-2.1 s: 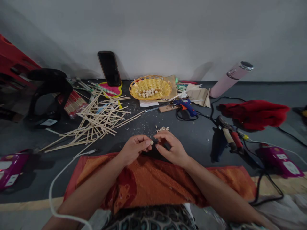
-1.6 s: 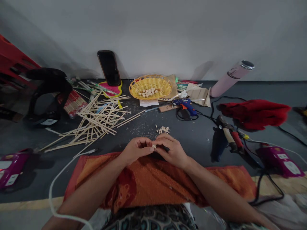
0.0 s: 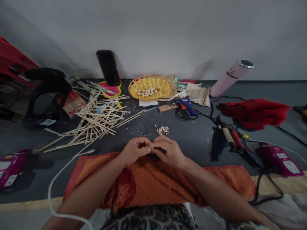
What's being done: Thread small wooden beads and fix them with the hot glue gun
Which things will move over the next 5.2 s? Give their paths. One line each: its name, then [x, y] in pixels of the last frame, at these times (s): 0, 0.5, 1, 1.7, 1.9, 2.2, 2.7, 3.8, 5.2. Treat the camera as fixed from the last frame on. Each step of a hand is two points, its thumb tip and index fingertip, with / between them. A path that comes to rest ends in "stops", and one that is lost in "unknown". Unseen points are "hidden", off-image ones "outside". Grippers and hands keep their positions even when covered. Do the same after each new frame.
small glued wooden bead cluster: [152, 148] [155, 143] [152, 144] [152, 144] [151, 145] [154, 143] [162, 136] [156, 90] hidden
left hand: [153, 149]/[151, 149] [145, 135]/[145, 142] [148, 140]/[148, 144] [149, 141]/[151, 144] [148, 142]/[150, 145] [147, 141]/[149, 144] [140, 134]/[142, 141] [131, 126]/[135, 133] unknown
right hand: [154, 149]/[150, 147] [156, 146]/[153, 141] [154, 147]/[149, 142] [153, 147]/[149, 142] [153, 148]/[148, 143] [155, 146]/[151, 140] [162, 139]/[158, 135] [157, 89]/[154, 88] [164, 139]/[162, 140]

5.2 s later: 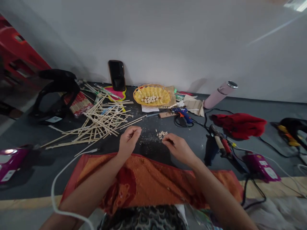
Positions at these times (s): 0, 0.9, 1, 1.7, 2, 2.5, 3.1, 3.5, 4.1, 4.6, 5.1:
small wooden bead: [163, 139] [156, 144] [155, 145] [152, 143] [152, 144] [154, 148] [158, 161] [158, 166] [150, 151] [145, 140] [144, 140]
right hand: [165, 141]/[163, 143] [160, 145]/[157, 145] [159, 146]/[156, 146] [159, 146]/[156, 146] [163, 143]/[160, 140] [164, 141]/[162, 142] [187, 129]/[185, 132] [166, 142]/[162, 146] [169, 139]/[166, 135] [181, 163]/[178, 165] [170, 184]/[169, 188]

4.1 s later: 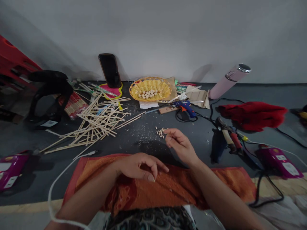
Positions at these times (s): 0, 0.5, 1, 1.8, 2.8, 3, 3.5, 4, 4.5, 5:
small wooden bead: [147, 153] [141, 142] [140, 141] [141, 142] hidden hidden [132, 135] [134, 135] [135, 135] [136, 135]
left hand: [156, 180]/[156, 182] [141, 142]/[143, 144] [142, 142]/[143, 143] [142, 142]/[142, 143] [165, 176]/[168, 177] [167, 185]/[171, 184] [131, 138]/[133, 136] [134, 141]/[138, 139] [132, 142]/[137, 140] [138, 136]/[138, 140]
right hand: [169, 138]/[165, 134] [183, 165]/[179, 167] [172, 186]/[172, 190] [192, 200]/[191, 206] [161, 136]/[158, 135] [150, 142]/[144, 142] [146, 144]/[143, 145] [145, 128]/[138, 127] [140, 126]/[140, 129] [144, 127]/[141, 126]

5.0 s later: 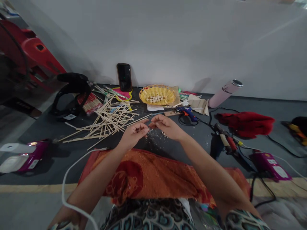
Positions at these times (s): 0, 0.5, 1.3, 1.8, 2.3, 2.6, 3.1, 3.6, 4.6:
small wooden bead: [148, 129] [155, 133] [160, 141] [157, 139] [157, 139] [158, 140] [158, 140] [157, 139] [156, 137]
left hand: [150, 130]/[149, 134] [154, 133]/[156, 133] [160, 141]/[159, 143] [158, 138]/[156, 140] [158, 138]/[157, 138] [159, 140]/[158, 139] [158, 139]/[158, 138] [157, 138]/[157, 137] [157, 137]/[156, 135]
right hand: [155, 123]/[152, 122] [170, 132]/[169, 128] [165, 141]/[159, 139] [175, 134]/[168, 131] [176, 132]/[171, 131] [173, 133]/[171, 133] [172, 135]/[171, 136] [175, 135]/[168, 131] [169, 139]/[164, 133]

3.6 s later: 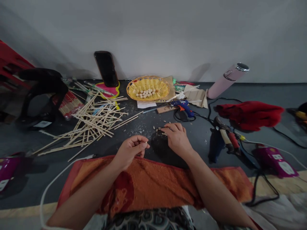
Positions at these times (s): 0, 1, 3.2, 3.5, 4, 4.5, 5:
blue hot glue gun: [183, 106] [183, 106] hidden [180, 121] [168, 136] stops
small wooden bead: [146, 144] [145, 142] [144, 141] [143, 140] [140, 137] stops
left hand: [146, 143]/[147, 141] [145, 142]/[146, 139] [144, 143]/[146, 139] [143, 141]/[144, 138] [138, 138]/[140, 136] stops
right hand: [169, 135]/[161, 131] [162, 141]/[156, 134] unknown

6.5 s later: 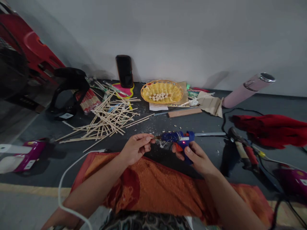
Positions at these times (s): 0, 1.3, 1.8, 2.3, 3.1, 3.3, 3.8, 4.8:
blue hot glue gun: [181, 140] [199, 115] [201, 118] stops
small wooden bead: [152, 137] [152, 139] [153, 140] [156, 144] stops
small wooden bead: hidden hidden [181, 140] [158, 146] stops
left hand: [151, 138]/[153, 137] [151, 139]/[154, 139] [152, 140]/[155, 139] [155, 144]/[157, 143] stops
right hand: [186, 147]/[178, 146] [203, 119]/[204, 120] [185, 141]/[183, 142] [161, 148]/[159, 147] [161, 149]/[159, 148] [161, 149]/[159, 148] [161, 149]/[158, 149] [177, 140]/[176, 141]

